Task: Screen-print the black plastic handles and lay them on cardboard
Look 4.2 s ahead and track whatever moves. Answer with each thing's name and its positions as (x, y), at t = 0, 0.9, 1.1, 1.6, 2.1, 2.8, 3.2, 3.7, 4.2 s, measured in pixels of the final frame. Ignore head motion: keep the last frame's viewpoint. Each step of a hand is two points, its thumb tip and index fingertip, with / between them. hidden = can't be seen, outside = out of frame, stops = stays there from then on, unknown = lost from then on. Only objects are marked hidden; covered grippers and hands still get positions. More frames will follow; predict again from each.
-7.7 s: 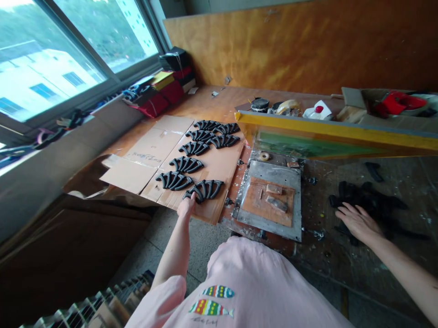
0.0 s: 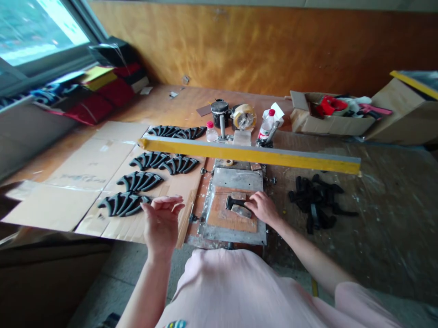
screen-printing frame with yellow edge: (246, 155) (246, 155) (246, 155) (246, 155) (246, 155) (241, 158) (233, 206) stops
wooden squeegee: (242, 138) (242, 138) (242, 138) (242, 138) (242, 138) (242, 138) (242, 138) (234, 220) (232, 187)
black plastic handle: (236, 202) (239, 198) (282, 180) stops
black plastic handle: hidden hidden hidden (296, 197) (268, 204) hidden hidden hidden hidden
left hand: (141, 204)/(170, 202) (161, 202)/(182, 205) (157, 203)/(177, 206) (165, 201)/(182, 205) (165, 197)/(181, 201) (168, 145)/(190, 160) (200, 207)/(201, 196) stops
right hand: (248, 199)/(251, 200) (253, 204)/(248, 200) (285, 192)/(283, 187) (299, 199)/(293, 193) (266, 207)/(269, 202) (224, 219)/(221, 205) (261, 185)/(264, 172) (239, 215)/(234, 216) (233, 194)/(232, 181)

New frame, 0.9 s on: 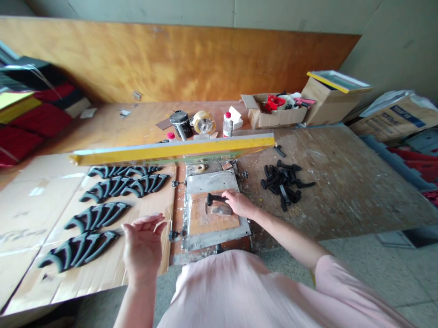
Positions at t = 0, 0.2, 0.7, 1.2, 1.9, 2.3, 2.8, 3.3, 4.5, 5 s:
screen-printing frame with yellow edge: (192, 153) (192, 153) (192, 153) (192, 153) (194, 156) (210, 207) (210, 206) (209, 207) (197, 151) (197, 151)
wooden squeegee: (202, 140) (202, 140) (202, 140) (202, 140) (202, 140) (202, 140) (211, 218) (203, 189) hidden hidden
black plastic handle: (216, 199) (251, 171) stops
black plastic handle: hidden hidden (266, 183) (242, 196) hidden hidden hidden hidden hidden (154, 238)
left hand: (123, 224)/(150, 221) (120, 228)/(146, 224) (129, 223)/(151, 221) (126, 217)/(148, 216) (116, 161)/(148, 171) (174, 218)/(175, 208) (182, 218)/(180, 211) (178, 218)/(177, 209) unknown
right hand: (229, 199)/(224, 198) (256, 181)/(253, 178) (269, 184)/(263, 181) (241, 199)/(243, 194) (205, 224)/(199, 211) (231, 180)/(230, 168) (217, 213)/(213, 217) (207, 196)/(203, 184) (279, 196)/(281, 186) (276, 191)/(266, 187)

